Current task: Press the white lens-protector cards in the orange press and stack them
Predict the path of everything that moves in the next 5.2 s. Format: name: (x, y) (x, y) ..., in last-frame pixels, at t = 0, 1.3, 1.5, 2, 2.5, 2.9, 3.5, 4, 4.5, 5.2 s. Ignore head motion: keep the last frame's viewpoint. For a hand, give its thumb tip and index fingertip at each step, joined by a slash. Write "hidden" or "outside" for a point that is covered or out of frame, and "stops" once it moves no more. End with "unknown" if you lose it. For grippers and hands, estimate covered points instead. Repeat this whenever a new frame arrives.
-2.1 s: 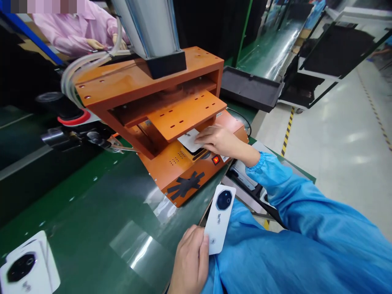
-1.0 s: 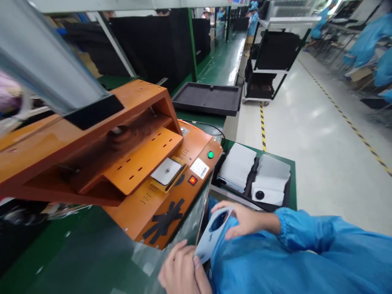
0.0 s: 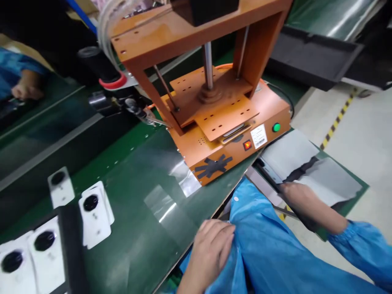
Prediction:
white card with black lens ring: (61, 187) (61, 187) (61, 187) (67, 170) (71, 156) (156, 220) (166, 219) (166, 216) (167, 216) (162, 220)
clear plastic film sheet: (167, 211) (152, 200) (167, 203) (150, 198) stops
left hand: (227, 236)/(235, 228) (167, 213)/(152, 196) (172, 214)/(153, 196) unknown
right hand: (282, 198)/(284, 200) (160, 209)/(163, 206) (180, 220)/(177, 219) (193, 215)/(190, 217) (195, 214)/(192, 215) (175, 217)/(176, 219) (154, 195)/(156, 197) (157, 199)/(159, 201) (158, 197)/(161, 199) (182, 232)/(169, 223)

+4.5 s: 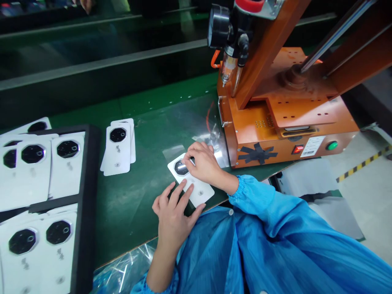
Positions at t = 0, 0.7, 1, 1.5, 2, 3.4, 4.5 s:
white card with black lens ring: hidden hidden hidden hidden (304, 132) (304, 132) (254, 198)
white card with black lens ring: (191, 180) (191, 182) (195, 191) (201, 194) (293, 201) (377, 183) (294, 116)
left hand: (200, 201)/(194, 187) (202, 204)/(196, 186) (186, 198)/(189, 187) (174, 192)/(178, 177) (180, 172)/(179, 164) (295, 136)/(276, 133) (244, 203)/(241, 210)
right hand: (184, 160)/(186, 163) (203, 201)/(194, 187) (206, 198)/(199, 192) (225, 207)/(214, 202) (312, 219)/(307, 209) (386, 212)/outside (292, 131)/(286, 124)

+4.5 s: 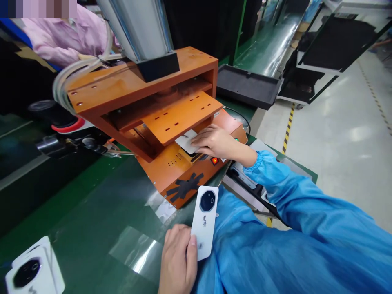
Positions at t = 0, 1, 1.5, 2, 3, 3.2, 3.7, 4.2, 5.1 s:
white card with black lens ring: (205, 221) (216, 206) (278, 201) hidden hidden hidden hidden (267, 198) (267, 198)
white card with black lens ring: (187, 142) (199, 150) stops
white card with black lens ring: hidden hidden hidden outside outside outside outside (5, 235) (132, 260)
left hand: (193, 238)/(197, 245) (208, 225)/(211, 223) unknown
right hand: (193, 152)/(191, 147) (239, 200)/(230, 185) (281, 201)/(282, 201) unknown

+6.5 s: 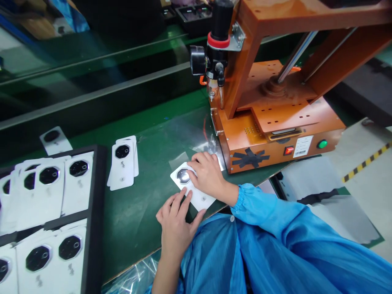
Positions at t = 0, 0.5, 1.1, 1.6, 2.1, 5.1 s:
white card with black lens ring: hidden hidden (289, 136) (289, 136) (289, 136) (274, 209)
white card with black lens ring: (193, 186) (201, 190) (361, 202) outside outside hidden
left hand: (200, 208)/(192, 193) (194, 206)/(182, 186) (237, 169)/(227, 156) (275, 146)/(255, 148) (273, 146)/(253, 147) (247, 199)/(246, 202)
right hand: (188, 171)/(188, 168) (223, 217)/(212, 201) (345, 222)/(364, 215) (387, 209)/outside (379, 208)/(378, 198) unknown

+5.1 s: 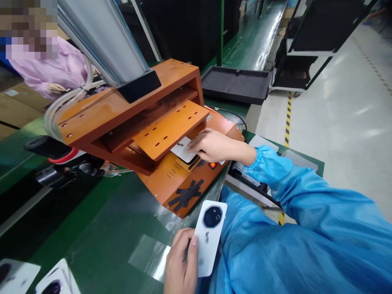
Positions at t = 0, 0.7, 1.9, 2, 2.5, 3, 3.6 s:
white card with black lens ring: (208, 237) (208, 204) (280, 194) (283, 194) (268, 196) hidden hidden
clear plastic film sheet: (150, 259) (150, 259) (150, 259) (150, 259) (150, 259) (113, 253) (124, 267)
left hand: (196, 236)/(203, 234) (199, 220)/(200, 214) (231, 255)/(236, 244) (227, 258)/(231, 246) (114, 267)/(118, 259) (108, 256)/(109, 251) (118, 278)/(122, 269)

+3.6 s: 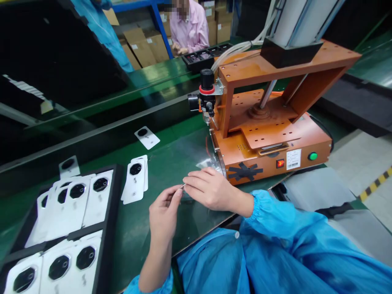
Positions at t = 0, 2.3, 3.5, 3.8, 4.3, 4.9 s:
white card with black lens ring: (147, 137) (161, 130) (191, 205) (191, 205) (191, 205) (199, 219)
left hand: (181, 190)/(181, 188) (168, 119)/(162, 117) (202, 226)/(191, 212) (202, 226)/(191, 212) (201, 226)/(192, 212) (193, 229)/(192, 208)
right hand: (190, 192)/(187, 190) (210, 210)/(208, 209) (181, 190)/(182, 193) (181, 187)/(183, 190) (181, 189)/(184, 189) (215, 231)/(208, 231)

